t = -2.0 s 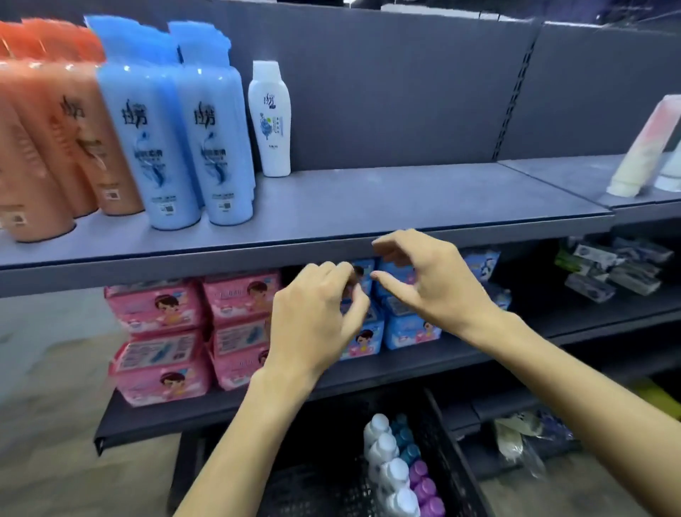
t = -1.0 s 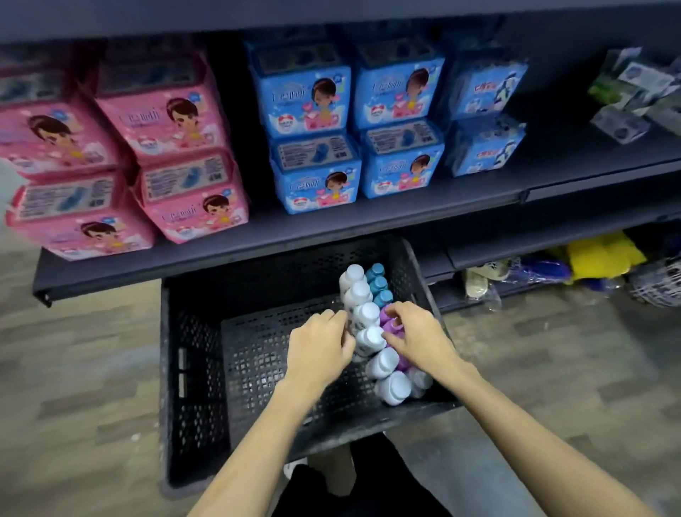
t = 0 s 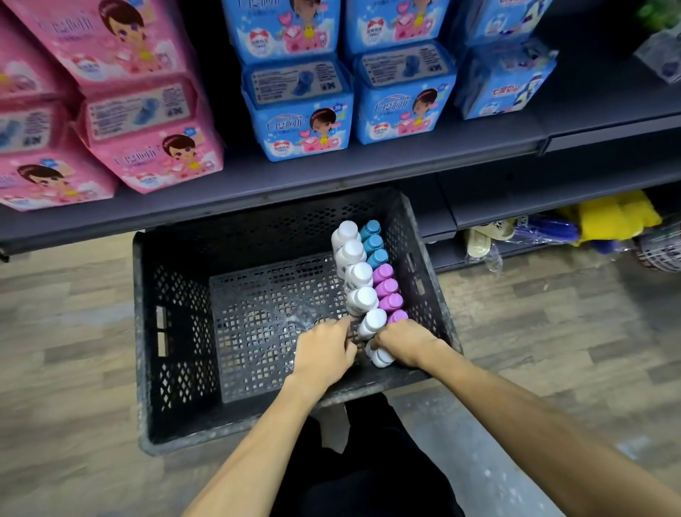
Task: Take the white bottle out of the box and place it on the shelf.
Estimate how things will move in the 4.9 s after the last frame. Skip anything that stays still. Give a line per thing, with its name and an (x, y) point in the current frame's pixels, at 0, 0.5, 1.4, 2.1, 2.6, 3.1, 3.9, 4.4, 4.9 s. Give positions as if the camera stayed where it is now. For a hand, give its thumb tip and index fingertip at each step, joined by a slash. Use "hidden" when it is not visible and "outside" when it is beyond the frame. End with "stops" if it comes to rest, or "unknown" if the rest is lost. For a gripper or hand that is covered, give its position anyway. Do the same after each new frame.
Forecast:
white shampoo bottle: (379, 354) (378, 353) (339, 253) outside hidden outside outside outside outside
left hand: (349, 337)/(347, 330) (337, 334)/(333, 332) (296, 255)/(293, 256) outside unknown
right hand: (388, 343)/(375, 343) (398, 355)/(382, 344) (336, 250)/(345, 222) unknown

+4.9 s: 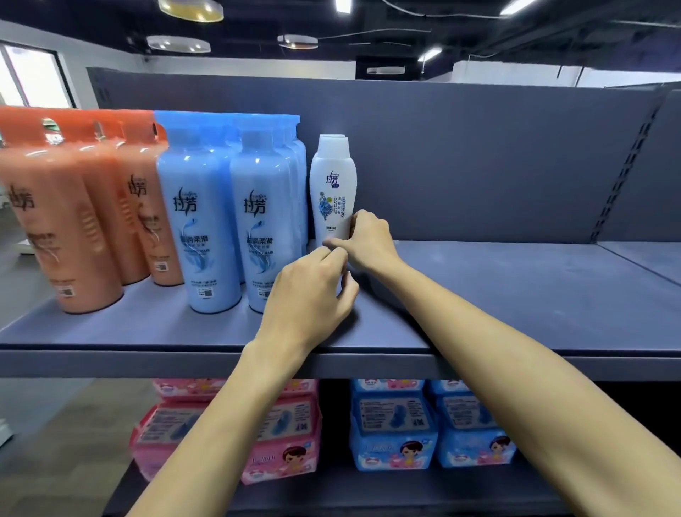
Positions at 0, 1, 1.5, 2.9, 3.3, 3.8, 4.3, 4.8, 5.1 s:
white shampoo bottle: (333, 195) (327, 208) stops
left hand: (346, 272)/(335, 276) (353, 279)/(341, 281) (421, 319)/(413, 316) outside outside outside outside outside outside
right hand: (326, 242)/(348, 233) (358, 262)/(382, 238) (424, 297)/(444, 262) outside outside outside outside outside outside/(445, 482)

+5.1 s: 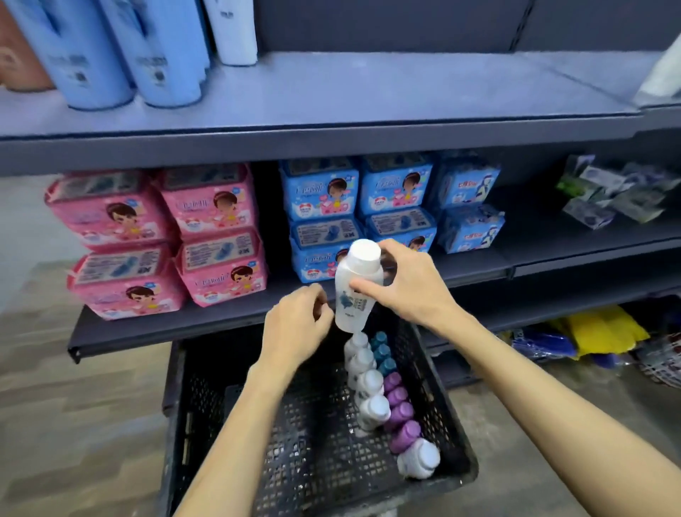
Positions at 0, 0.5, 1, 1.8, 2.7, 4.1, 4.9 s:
white shampoo bottle: (356, 288) (348, 192) (332, 17) outside outside outside outside
left hand: (325, 307)/(323, 306) (320, 228)/(316, 227) (291, 102)/(289, 94) (252, 69)/(248, 59) (231, 85)/(230, 82) (244, 69)/(236, 72) (270, 81)/(259, 74)
right hand: (352, 281)/(367, 256) (344, 177)/(365, 152) outside (277, 10)/outside (263, 74)/(279, 61) (245, 57)/(255, 50) (294, 72)/(312, 53)

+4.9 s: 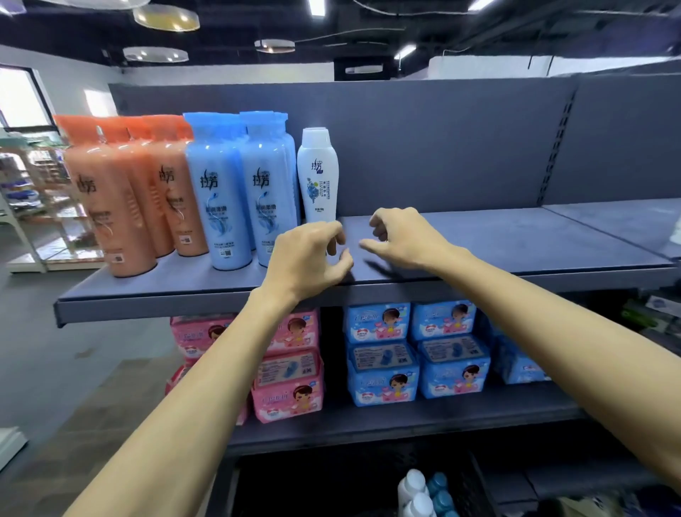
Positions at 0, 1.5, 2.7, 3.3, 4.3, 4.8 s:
white shampoo bottle: outside outside outside (383, 502) (366, 286) (358, 202)
left hand: (346, 253)/(339, 248) outside outside outside (334, 299)/(325, 299) (326, 246)/(322, 242)
right hand: (362, 242)/(374, 228) outside outside (396, 502)/(403, 473) (370, 259)/(377, 237) (357, 168)/(363, 150)

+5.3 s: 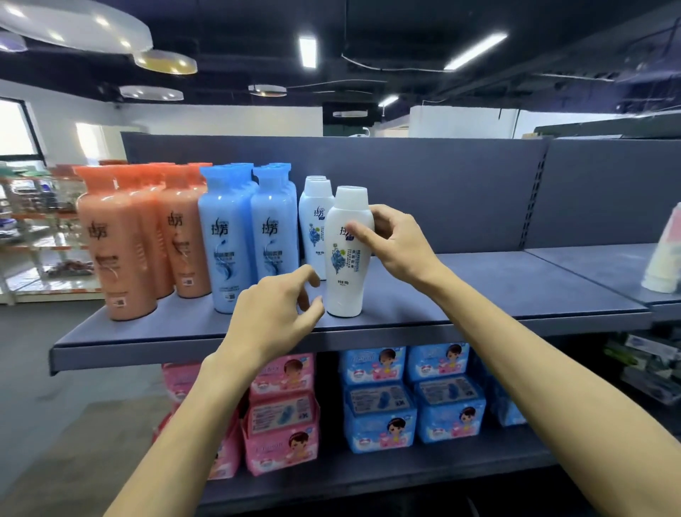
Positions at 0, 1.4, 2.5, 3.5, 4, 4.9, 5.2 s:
white shampoo bottle: (347, 253) (327, 239) (320, 230) (316, 226) stops
left hand: (320, 298)/(316, 287) (314, 292)/(310, 295) (322, 300)/(319, 296) (442, 501)/(436, 494) outside outside outside
right hand: (349, 226)/(353, 219) (329, 285)/(341, 272) (327, 281)/(344, 269) (463, 498)/(462, 475) outside outside outside

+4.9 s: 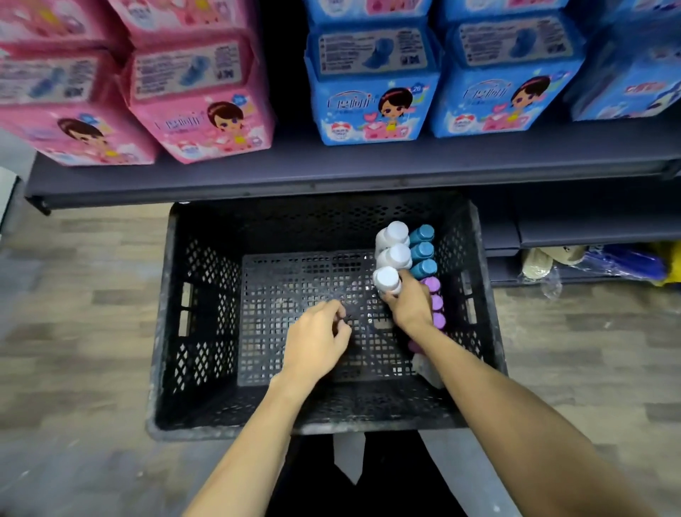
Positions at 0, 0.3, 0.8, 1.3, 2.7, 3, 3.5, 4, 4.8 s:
white shampoo bottle: (386, 281) (378, 282) (371, 245) (375, 9) hidden hidden hidden hidden hidden
left hand: (341, 319)/(343, 317) (342, 315)/(343, 313) (330, 271)/(330, 269) (300, 89)/(297, 92) unknown
right hand: (386, 296)/(391, 276) (381, 291)/(388, 269) (373, 252)/(387, 227) (385, 39)/outside unknown

